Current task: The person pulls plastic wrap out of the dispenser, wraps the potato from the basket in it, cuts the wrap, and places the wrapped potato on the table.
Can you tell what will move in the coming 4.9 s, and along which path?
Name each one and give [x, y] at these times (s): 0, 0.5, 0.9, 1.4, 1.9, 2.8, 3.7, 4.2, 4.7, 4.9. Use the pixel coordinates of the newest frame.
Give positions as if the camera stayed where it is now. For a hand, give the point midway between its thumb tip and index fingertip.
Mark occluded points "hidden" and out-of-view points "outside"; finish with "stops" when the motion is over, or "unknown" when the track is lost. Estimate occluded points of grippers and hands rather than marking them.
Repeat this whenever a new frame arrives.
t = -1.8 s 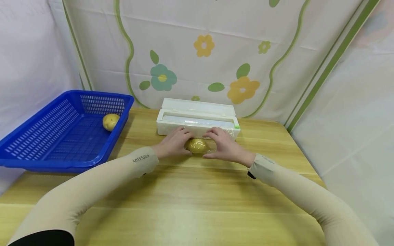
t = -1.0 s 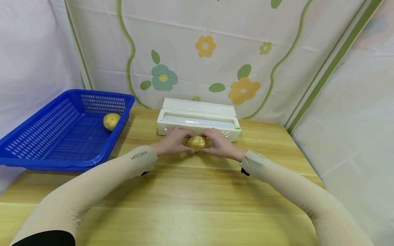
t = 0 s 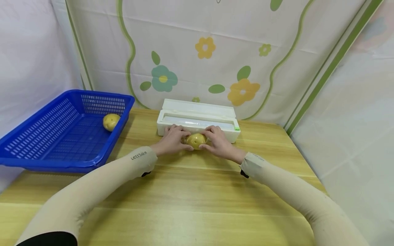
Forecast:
clear plastic wrap sheet: [197, 138] [196, 136] [195, 135] [197, 135] [197, 135] [197, 137] [199, 137] [204, 138] [208, 138] [225, 138]
left hand: [192, 143] [191, 139] [190, 140] [190, 138] [192, 139] [191, 142] [192, 140] [192, 140] [199, 136] [207, 132]
right hand: [199, 141] [202, 141] [201, 140] [201, 139] [201, 138] [200, 141] [203, 141] [228, 122] [237, 129] [234, 130]

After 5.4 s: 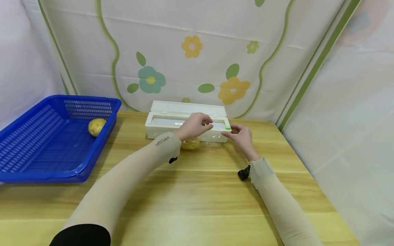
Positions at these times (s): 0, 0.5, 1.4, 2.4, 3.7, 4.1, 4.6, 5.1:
left hand: [213, 125] [223, 124] [231, 129] [228, 130] [194, 127] [185, 127] [163, 125] [155, 125]

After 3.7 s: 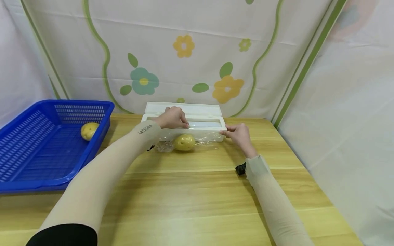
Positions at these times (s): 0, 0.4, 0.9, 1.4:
left hand: [188, 127] [180, 127] [158, 127] [149, 127]

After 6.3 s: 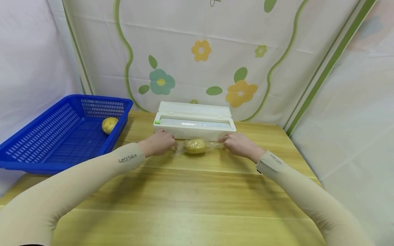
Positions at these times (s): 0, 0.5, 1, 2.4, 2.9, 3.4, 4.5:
yellow potato: [196, 146] [197, 152] [196, 153] stops
clear plastic wrap sheet: [196, 146] [197, 152] [196, 153] [199, 157] [198, 166] [196, 167] [193, 166]
left hand: [171, 149] [184, 147] [188, 153] [185, 153] [191, 153] [191, 157] [181, 165]
right hand: [227, 148] [221, 146] [203, 152] [201, 149] [199, 158] [200, 162] [202, 168]

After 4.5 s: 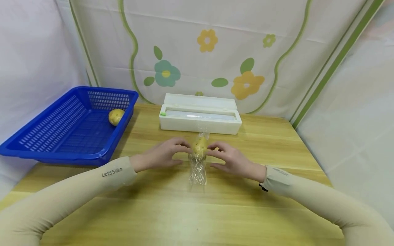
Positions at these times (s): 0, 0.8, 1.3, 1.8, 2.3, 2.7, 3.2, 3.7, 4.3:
clear plastic wrap sheet: [199, 159] [199, 160] [198, 157] [199, 153] [201, 146] [201, 143] [198, 145] stops
left hand: [186, 158] [194, 165] [195, 166] [196, 160] [198, 157] [199, 154] [197, 142] stops
right hand: [207, 161] [201, 167] [201, 165] [202, 160] [205, 153] [202, 149] [203, 143] [204, 146] [204, 147]

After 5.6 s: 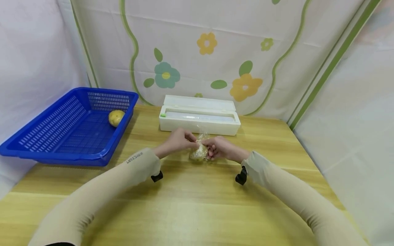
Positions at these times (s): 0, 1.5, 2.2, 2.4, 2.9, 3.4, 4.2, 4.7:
left hand: [197, 145] [196, 147] [193, 148] [194, 145] [195, 146] [192, 147] [196, 161] [199, 154]
right hand: [202, 146] [204, 142] [203, 146] [202, 148] [202, 149] [208, 149] [204, 163] [203, 163]

